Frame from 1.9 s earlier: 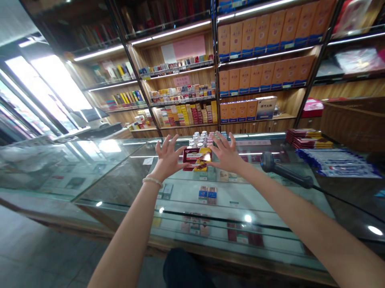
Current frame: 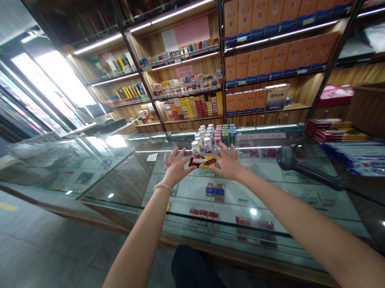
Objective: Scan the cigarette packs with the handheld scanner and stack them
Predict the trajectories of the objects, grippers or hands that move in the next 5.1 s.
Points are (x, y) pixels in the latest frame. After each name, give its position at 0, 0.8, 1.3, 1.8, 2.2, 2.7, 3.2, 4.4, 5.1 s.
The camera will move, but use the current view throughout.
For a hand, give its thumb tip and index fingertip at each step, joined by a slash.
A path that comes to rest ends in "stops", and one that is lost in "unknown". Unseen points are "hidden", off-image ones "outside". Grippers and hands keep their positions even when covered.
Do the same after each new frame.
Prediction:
left hand: (195, 166)/(192, 159) (195, 166)/(192, 159) (197, 167)/(188, 147) (198, 169)/(192, 148) (205, 161)/(201, 141) (231, 150)/(227, 129) (265, 139)/(259, 123) (320, 128)/(311, 114) (337, 121)/(322, 110)
right hand: (209, 166)/(213, 157) (209, 165)/(213, 155) (208, 167)/(210, 150) (208, 164)/(209, 146) (216, 156)/(216, 137) (248, 147)/(247, 128) (290, 140)/(288, 128) (353, 128)/(348, 121) (352, 125)/(359, 116)

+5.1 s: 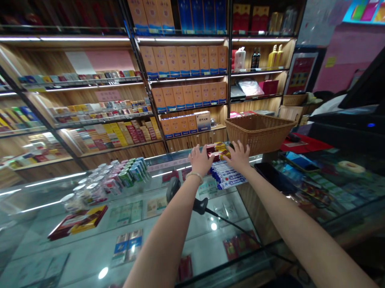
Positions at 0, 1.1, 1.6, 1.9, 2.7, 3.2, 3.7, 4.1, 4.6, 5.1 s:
red and yellow flat pack: (216, 146) (218, 147) (219, 156) (219, 155) (211, 141) (179, 146) (158, 160) (161, 167) (162, 170) (164, 174)
left hand: (212, 155)/(205, 146) (218, 160)/(209, 157) (214, 160)/(209, 160) (212, 161)/(209, 161) (199, 148)/(196, 140) (165, 159)/(161, 150) (138, 176)/(135, 167) (142, 184)/(141, 176) (142, 186)/(141, 177) (154, 189)/(140, 173)
right hand: (224, 155)/(228, 147) (224, 157)/(229, 154) (229, 156)/(229, 156) (228, 156)/(228, 156) (221, 144)/(222, 142) (192, 151)/(194, 146) (171, 168)/(172, 161) (173, 174)/(175, 169) (172, 174)/(175, 174) (172, 173)/(176, 175)

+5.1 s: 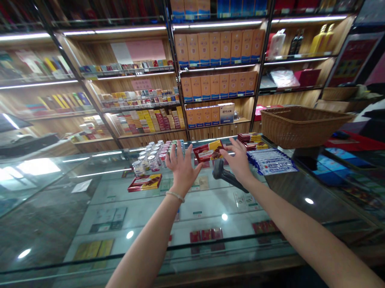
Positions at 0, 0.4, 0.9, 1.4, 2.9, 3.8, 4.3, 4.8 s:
red and yellow flat pack: (208, 151) (207, 155) (202, 158) (198, 162) (208, 156) (205, 157) (200, 157) (196, 157)
left hand: (201, 162)/(191, 146) (208, 163)/(200, 149) (203, 163)/(196, 149) (204, 167)/(198, 152) (208, 172)/(183, 141) (198, 167)/(195, 151) (194, 167)/(190, 152) (191, 167)/(187, 152)
right hand: (221, 149)/(221, 152) (215, 153)/(216, 157) (211, 160)/(204, 163) (218, 161)/(213, 147) (218, 162)/(217, 148) (215, 163)/(212, 146) (217, 182)/(226, 159) (223, 179)/(227, 169)

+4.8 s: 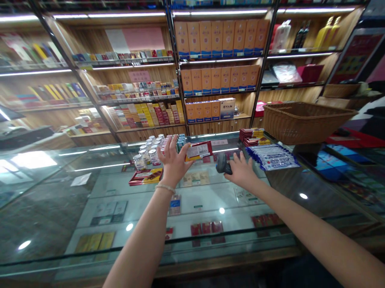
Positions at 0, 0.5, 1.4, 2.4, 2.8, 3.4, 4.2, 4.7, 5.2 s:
red and yellow flat pack: (199, 151) (194, 151) (193, 152) (193, 152) (194, 152) (196, 152) (202, 154) (204, 159) (204, 159)
black handheld barcode scanner: (227, 166) (223, 154) (221, 173) (226, 161) (226, 163) (224, 168) stops
left hand: (193, 161)/(189, 146) (189, 161)/(184, 147) (188, 160)/(183, 148) (189, 162)/(184, 147) (189, 161)/(185, 148) (190, 162)/(186, 147) (195, 164)/(192, 148) (197, 165)/(195, 149) (204, 166)/(201, 148)
right hand: (225, 174)/(229, 164) (222, 165)/(223, 158) (214, 185)/(212, 177) (225, 169)/(227, 160) (225, 170)/(227, 161) (218, 159)/(222, 146) (213, 160)/(211, 146) (211, 167)/(208, 152) (210, 167)/(209, 151)

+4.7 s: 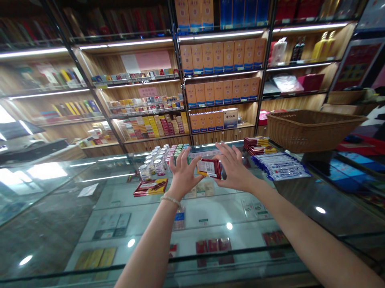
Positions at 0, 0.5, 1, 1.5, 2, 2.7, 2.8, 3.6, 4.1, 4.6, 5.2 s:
red and yellow flat pack: (209, 168) (209, 168) (206, 166) (220, 174) (208, 163) (207, 161) (204, 161) (154, 178) (143, 187) (146, 188) (148, 190)
left hand: (202, 174)/(200, 158) (209, 175)/(206, 157) (207, 173)/(203, 156) (215, 180)/(215, 161) (210, 173)/(201, 151) (200, 170)/(193, 153) (197, 169)/(191, 151) (153, 184)/(146, 166) (142, 192)/(137, 177) (146, 196)/(141, 179) (147, 196)/(144, 184)
right hand: (217, 176)/(213, 161) (216, 176)/(214, 160) (221, 162)/(218, 146) (216, 176)/(213, 158) (218, 171)/(219, 154) (217, 169)/(219, 152) (215, 168)/(217, 151) (173, 184)/(176, 164) (160, 190)/(163, 172) (160, 192)/(165, 176) (159, 194)/(166, 182)

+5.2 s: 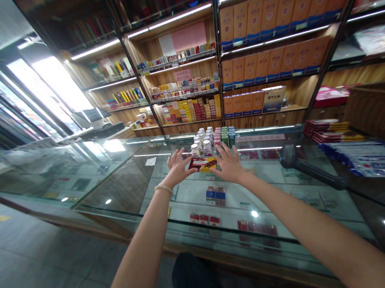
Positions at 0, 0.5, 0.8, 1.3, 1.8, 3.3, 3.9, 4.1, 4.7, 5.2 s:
red and yellow flat pack: (203, 163) (203, 163) (203, 164) (203, 163) (202, 162) (211, 156) stops
left hand: (196, 169)/(193, 158) (195, 168)/(190, 161) (195, 169)/(190, 164) (193, 168)/(190, 165) (193, 169)/(188, 163) (211, 148)/(203, 133) (258, 140)/(251, 125) (268, 138)/(261, 124) (268, 144)/(264, 130) (268, 143)/(262, 129)
right hand: (210, 168)/(213, 158) (210, 169)/(217, 160) (211, 169)/(217, 163) (213, 168)/(217, 163) (212, 168)/(217, 162) (231, 160)/(228, 141) (279, 150)/(277, 132) (286, 148)/(285, 130) (295, 146)/(294, 130) (304, 140)/(303, 125)

